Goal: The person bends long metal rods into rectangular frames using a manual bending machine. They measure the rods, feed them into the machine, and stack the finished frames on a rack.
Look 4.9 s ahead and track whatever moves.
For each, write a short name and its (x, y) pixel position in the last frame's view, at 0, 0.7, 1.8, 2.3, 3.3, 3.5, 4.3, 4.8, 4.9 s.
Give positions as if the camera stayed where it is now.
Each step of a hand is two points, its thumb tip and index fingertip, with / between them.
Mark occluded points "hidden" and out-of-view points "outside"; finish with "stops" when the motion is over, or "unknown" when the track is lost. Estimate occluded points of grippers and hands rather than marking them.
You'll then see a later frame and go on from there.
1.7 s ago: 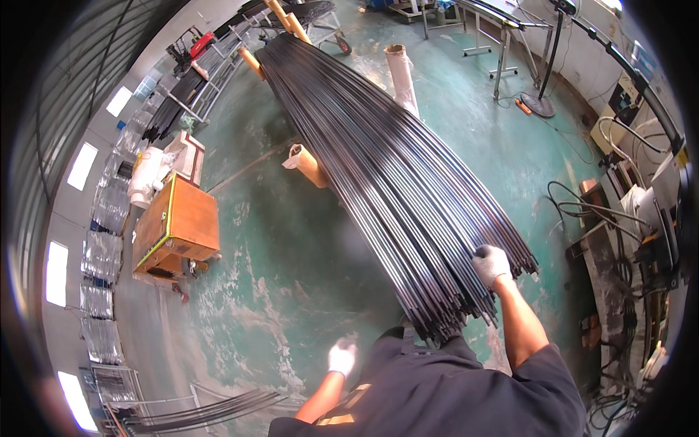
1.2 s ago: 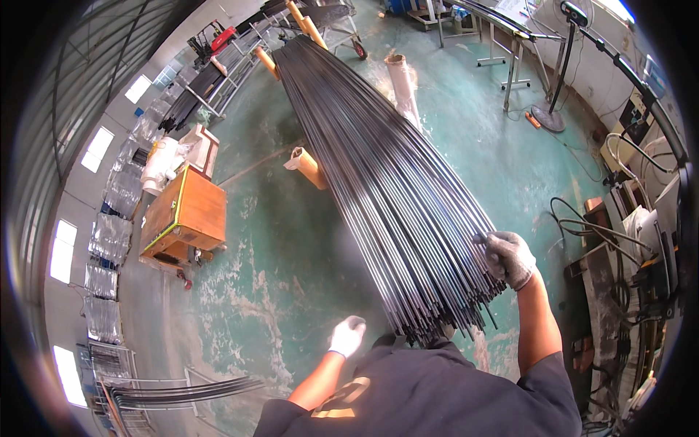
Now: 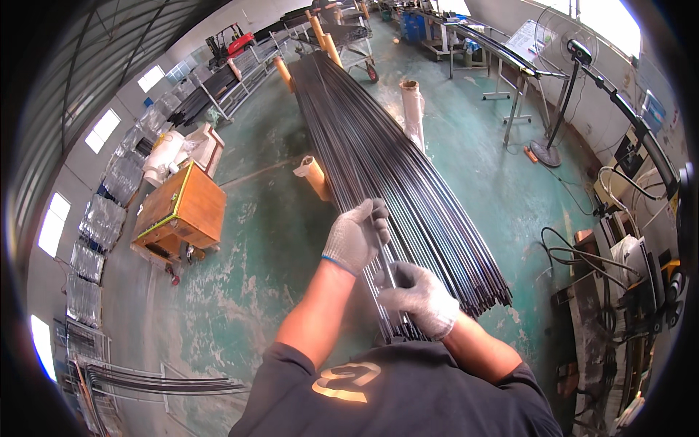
left hand: (370, 200)/(382, 203) (389, 234)/(389, 240) (375, 210)/(375, 211) (383, 228)/(384, 231) (368, 323)/(368, 320) (370, 326)/(370, 322) (377, 333)/(377, 329) (382, 341)/(382, 336) (383, 343)/(382, 338)
right hand: (381, 296)/(378, 284) (396, 312)/(395, 301) (382, 304)/(383, 290) (388, 296)/(389, 288) (473, 274)/(497, 262) (472, 275)/(492, 267) (484, 266)/(486, 267) stops

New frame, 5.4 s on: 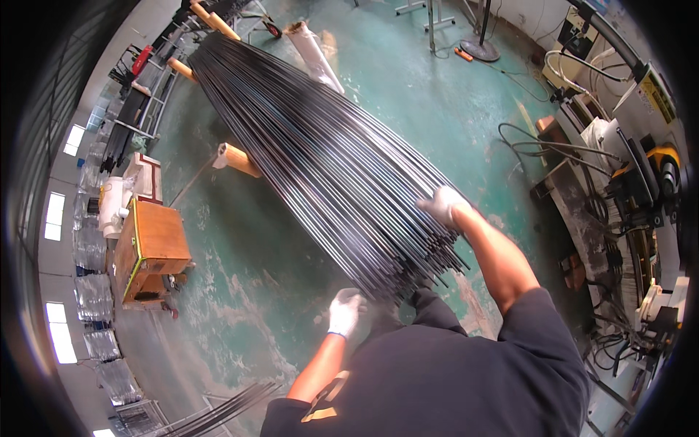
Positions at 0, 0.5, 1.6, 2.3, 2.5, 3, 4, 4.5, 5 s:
bunch of long dark metal rods: (347, 118) (380, 233) (556, 343) (615, 287) (643, 299) (656, 292) (656, 291) (666, 317) (665, 322)
left hand: (358, 297)/(359, 291) (367, 220)/(380, 229) (549, 288)/(547, 298) (649, 271)/(646, 277) (664, 284)/(660, 291) (671, 285)/(670, 290) (667, 281)/(666, 285) (670, 298)/(669, 299) (666, 302)/(665, 305)
right hand: (418, 204)/(440, 207) (494, 411)/(502, 412) (581, 420)/(580, 426) (594, 429)/(593, 429) (610, 417)/(608, 418) unknown

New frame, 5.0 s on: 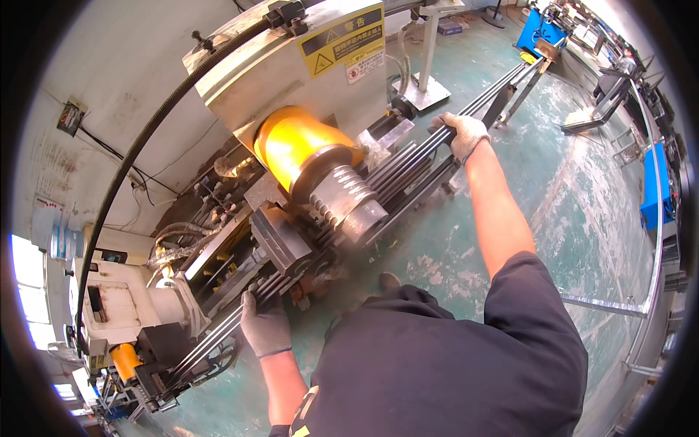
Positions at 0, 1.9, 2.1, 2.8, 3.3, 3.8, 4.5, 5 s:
bunch of long dark metal rods: (271, 284) (284, 282) (282, 283) (283, 280) (256, 302) (249, 306) (250, 313) (259, 296)
left hand: (244, 294)/(251, 285) (262, 290)/(256, 281) (245, 297)/(243, 285) (236, 302)/(238, 290) (243, 307)/(235, 295) (216, 317)/(215, 314) (223, 320)/(224, 311) (231, 329)/(241, 307)
right hand: (445, 112)/(440, 115) (474, 92)/(464, 94) (486, 88)/(477, 90) (468, 104)/(463, 107) (482, 96)/(476, 97) (466, 103)/(456, 104) (465, 119)/(461, 109) (459, 105)/(460, 106)

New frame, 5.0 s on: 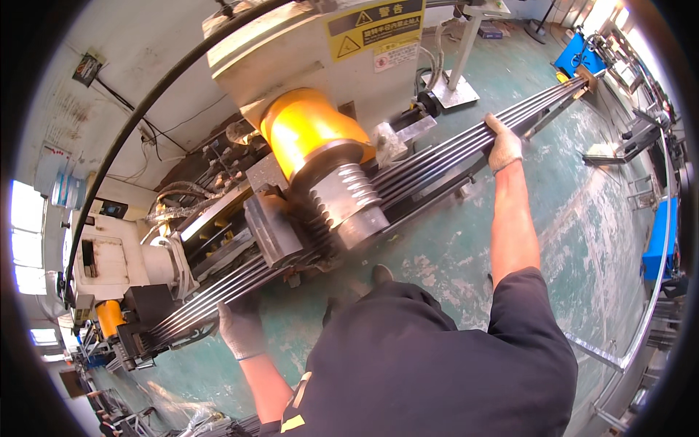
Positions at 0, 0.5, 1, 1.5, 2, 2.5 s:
bunch of long dark metal rods: (246, 279) (250, 271) (273, 260) (328, 260) (487, 130) (535, 108)
left hand: (215, 303)/(228, 282) (284, 301)/(287, 302) (364, 318)/(363, 313) (510, 146)/(509, 137) (533, 94)/(525, 94) (537, 94)/(536, 97)
right hand: (488, 116)/(488, 117) (487, 115)/(484, 115) (498, 109)/(495, 116) (528, 101)/(527, 109) (549, 94)/(547, 101) (563, 83)/(561, 94)

